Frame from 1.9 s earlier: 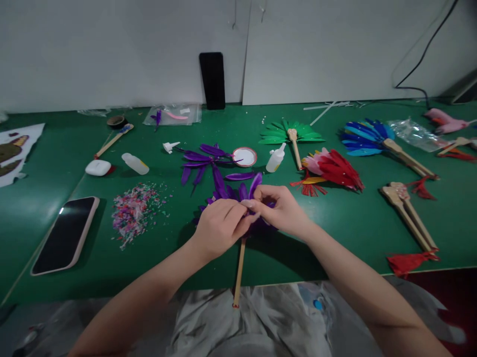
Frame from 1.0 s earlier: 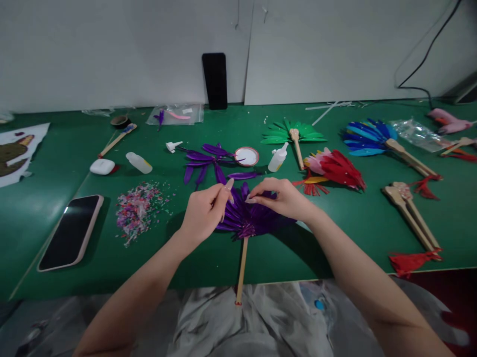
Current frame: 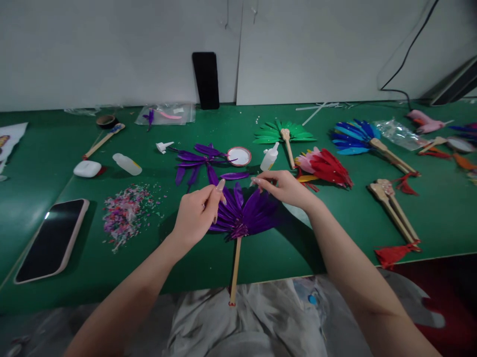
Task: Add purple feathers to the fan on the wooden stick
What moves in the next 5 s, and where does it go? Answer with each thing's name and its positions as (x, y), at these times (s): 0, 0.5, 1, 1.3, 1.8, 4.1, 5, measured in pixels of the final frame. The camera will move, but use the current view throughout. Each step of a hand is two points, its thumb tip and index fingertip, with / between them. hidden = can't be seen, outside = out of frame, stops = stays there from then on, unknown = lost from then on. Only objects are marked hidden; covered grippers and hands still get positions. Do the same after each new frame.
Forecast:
small purple feather: (259, 193) (260, 190) (258, 182) (270, 175) (271, 184) stops
left hand: (220, 188)/(224, 206) (219, 184)/(220, 194) (203, 175)/(206, 182) (187, 168)/(188, 170) (182, 175)/(180, 166) (61, 257)/(18, 251) (64, 256)/(26, 250)
right hand: (255, 180)/(254, 189) (251, 190)/(251, 187) (261, 172)/(262, 170) (271, 163)/(275, 162) (273, 162)/(281, 158) unknown

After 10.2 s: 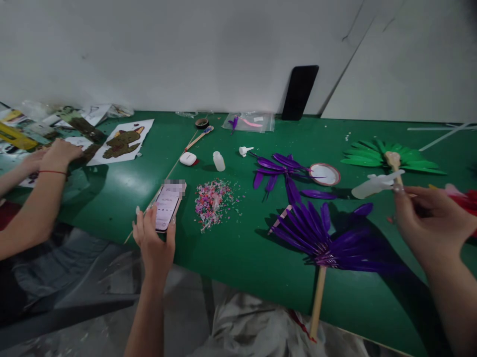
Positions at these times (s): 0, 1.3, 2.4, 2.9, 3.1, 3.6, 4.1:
long purple feather: hidden (270, 159) (276, 184) (276, 184) (278, 185) (292, 182) (353, 182)
left hand: (174, 221)/(155, 206) (274, 159)/(278, 154) (301, 178)/(296, 182) (298, 176)/(295, 180) (303, 177)/(302, 181) (311, 174)/(309, 177) (424, 145)/(379, 168)
right hand: (395, 199)/(388, 188) (414, 190)/(404, 192) (356, 162)/(353, 174) (333, 162)/(327, 156) (333, 161)/(322, 143) (337, 157)/(331, 162) (445, 135)/(424, 144)

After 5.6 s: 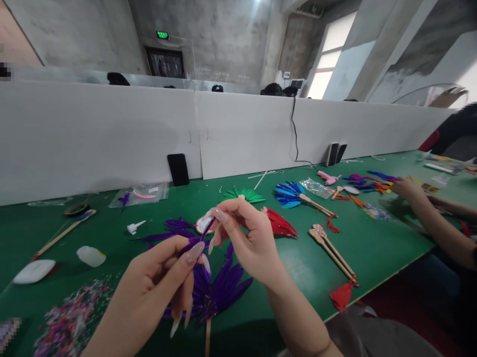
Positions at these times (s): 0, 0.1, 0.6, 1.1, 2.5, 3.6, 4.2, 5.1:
long purple feather: (191, 244) (190, 243) (182, 248) (187, 264) (208, 263) (203, 269) (179, 281) (183, 286)
left hand: (201, 247)/(198, 268) (198, 249)/(197, 269) (189, 252)/(187, 276) (195, 265)/(196, 292) (199, 278)/(211, 270) (192, 280)/(203, 270) (205, 293)/(205, 272) (207, 277)/(202, 307)
right hand: (216, 216)/(211, 220) (217, 214)/(210, 219) (213, 223)/(209, 225) (225, 222)/(218, 227) (227, 237)/(217, 222) (235, 232)/(215, 216) (227, 241)/(214, 229) (224, 246)/(209, 235)

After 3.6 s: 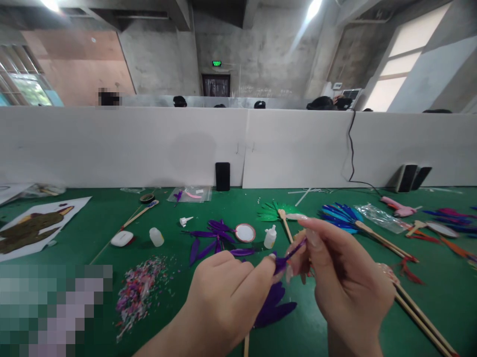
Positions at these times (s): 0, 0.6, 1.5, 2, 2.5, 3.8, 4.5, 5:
long purple feather: (278, 265) (260, 268) (263, 274) (260, 273) (268, 271) stops
left hand: (265, 272)/(275, 266) (293, 284)/(275, 269) (286, 272)/(278, 299) (276, 266)/(278, 289) (271, 268)/(278, 284) (283, 271)/(279, 293) (285, 267)/(277, 294) (293, 271)/(278, 300)
right hand: (307, 239)/(298, 219) (299, 246)/(297, 230) (296, 250)/(291, 234) (291, 253)/(291, 229) (300, 245)/(293, 231) (298, 247)/(297, 230) (296, 253)/(294, 240) (299, 246)/(290, 230)

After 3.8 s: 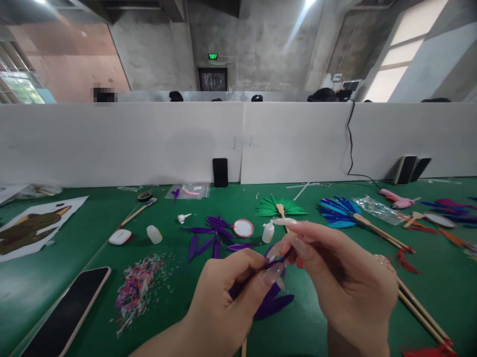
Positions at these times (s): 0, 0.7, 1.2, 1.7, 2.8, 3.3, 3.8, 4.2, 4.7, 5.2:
long purple feather: (257, 272) (257, 269) (258, 271) (261, 265) (257, 256) (246, 258) (248, 260) (241, 240) (241, 244) (247, 261)
left hand: (275, 267)/(272, 288) (277, 262)/(269, 289) (284, 266)/(270, 296) (276, 258)/(268, 291) (272, 253)/(267, 271) (270, 254)/(261, 268) (270, 256)/(256, 267) (249, 234)/(241, 251) (256, 238)/(245, 257) (260, 255)/(259, 268)
right hand: (291, 242)/(288, 225) (289, 248)/(286, 235) (292, 241)/(281, 225) (312, 238)/(292, 210) (283, 250)/(280, 248) (285, 248)/(288, 251) (285, 266)/(293, 270) (283, 255)/(288, 258) (278, 237)/(279, 239) (282, 230)/(282, 233)

